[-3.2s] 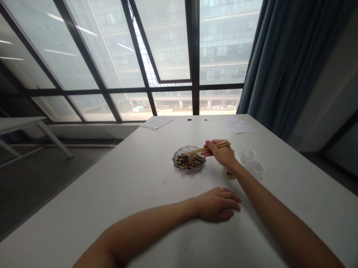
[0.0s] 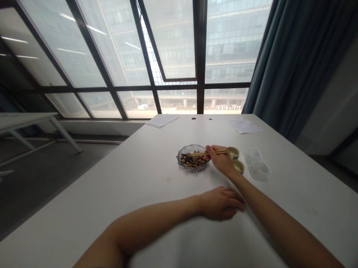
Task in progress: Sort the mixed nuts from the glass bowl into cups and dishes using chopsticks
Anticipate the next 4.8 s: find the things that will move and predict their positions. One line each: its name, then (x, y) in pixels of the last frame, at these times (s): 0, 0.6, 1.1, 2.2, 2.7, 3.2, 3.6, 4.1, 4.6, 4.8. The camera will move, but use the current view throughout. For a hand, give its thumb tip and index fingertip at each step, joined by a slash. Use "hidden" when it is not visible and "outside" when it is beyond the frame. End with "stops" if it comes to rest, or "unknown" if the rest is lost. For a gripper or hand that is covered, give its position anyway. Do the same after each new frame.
wooden chopsticks: (208, 153) (273, 132) (267, 140) (214, 150) (215, 150) (216, 148) (214, 150) (218, 146) (273, 132) (275, 135)
small brown nut: hidden (229, 149) (238, 158) hidden hidden hidden hidden hidden hidden hidden
small dark nut: hidden hidden hidden hidden hidden hidden hidden (196, 152) (249, 146) (253, 150)
right hand: (206, 145)/(205, 154) (264, 119)/(262, 129) (251, 129)/(257, 138) (210, 139)/(213, 148) (214, 138)/(213, 149) (213, 137)/(212, 148) (211, 142)/(211, 151) (221, 133)/(217, 145) (270, 119)/(267, 131) (272, 123)/(270, 133)

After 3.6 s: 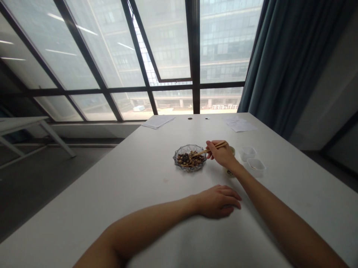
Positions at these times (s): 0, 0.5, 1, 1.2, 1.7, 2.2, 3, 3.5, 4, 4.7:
wooden chopsticks: (209, 150) (214, 146) (266, 130) (268, 132) (260, 129) (215, 146) (219, 143) (265, 126) (271, 133) (255, 128)
small dark nut: hidden (192, 152) (244, 144) (248, 148) hidden hidden hidden hidden hidden hidden
small dark nut: hidden hidden hidden hidden hidden hidden (198, 151) (231, 136) (249, 148) hidden
right hand: (206, 141)/(207, 151) (216, 133)/(213, 144) (263, 117)/(260, 129) (265, 121)/(264, 131) (256, 118)/(255, 127) (209, 137)/(211, 146) (216, 132)/(215, 143) (267, 114)/(260, 124) (268, 123)/(267, 131) (252, 114)/(249, 126)

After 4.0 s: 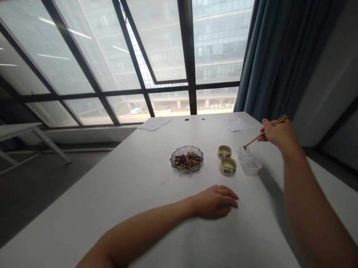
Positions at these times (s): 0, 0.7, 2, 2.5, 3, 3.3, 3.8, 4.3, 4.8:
wooden chopsticks: (266, 132) (249, 128) (208, 149) (257, 125) (266, 131) (264, 129) (232, 134) (212, 148) (217, 144)
small dark nut: hidden hidden (191, 153) (227, 135) (245, 147) hidden hidden hidden hidden
right hand: (262, 122)/(261, 130) (245, 114)/(243, 126) (204, 140)/(204, 149) (252, 112)/(250, 125) (260, 120)/(262, 127) (260, 117)/(259, 127) (228, 121)/(226, 134) (208, 138)/(210, 148) (214, 131)/(214, 143)

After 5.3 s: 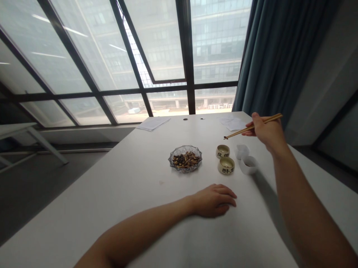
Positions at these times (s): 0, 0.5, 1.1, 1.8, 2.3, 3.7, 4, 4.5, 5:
wooden chopsticks: (253, 127) (263, 130) (245, 126) (211, 147) (211, 148) (253, 127) (221, 139) (206, 149) (207, 148)
right hand: (251, 113)/(249, 125) (260, 120)/(261, 127) (243, 112)/(240, 125) (206, 135)/(207, 146) (206, 136)/(207, 147) (251, 113)/(248, 125) (217, 126)/(217, 139) (201, 142)/(203, 151) (204, 138)/(204, 149)

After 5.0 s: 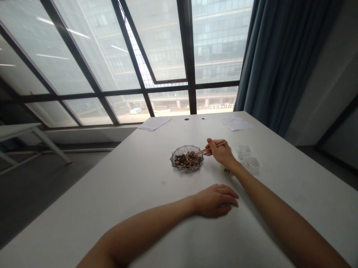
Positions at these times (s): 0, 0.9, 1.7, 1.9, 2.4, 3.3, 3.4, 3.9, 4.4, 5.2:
wooden chopsticks: (209, 148) (267, 130) (236, 132) (222, 140) (211, 150) (209, 150) (208, 151) (213, 147) (264, 129) (238, 131)
small dark nut: hidden hidden hidden hidden hidden hidden hidden (197, 156) (243, 143) hidden
right hand: (206, 138)/(206, 148) (263, 118)/(262, 127) (232, 119)/(229, 131) (217, 129)/(216, 140) (202, 144)/(206, 152) (202, 144)/(205, 151) (202, 144)/(204, 152) (208, 135)/(209, 146) (259, 118)/(258, 128) (235, 117)/(232, 129)

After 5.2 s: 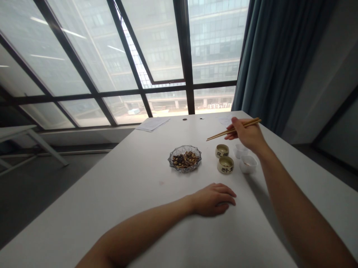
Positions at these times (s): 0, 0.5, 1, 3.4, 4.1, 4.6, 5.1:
wooden chopsticks: (234, 130) (206, 150) (207, 150) (201, 154) (260, 131) (267, 138) (265, 138)
pale oblong nut: hidden hidden hidden (190, 159) (236, 149) (251, 159) hidden
right hand: (231, 117)/(228, 128) (199, 142)/(202, 151) (200, 140)/(202, 150) (195, 150)/(199, 158) (248, 123)/(251, 131) (253, 127)/(259, 135) (254, 127)/(262, 130)

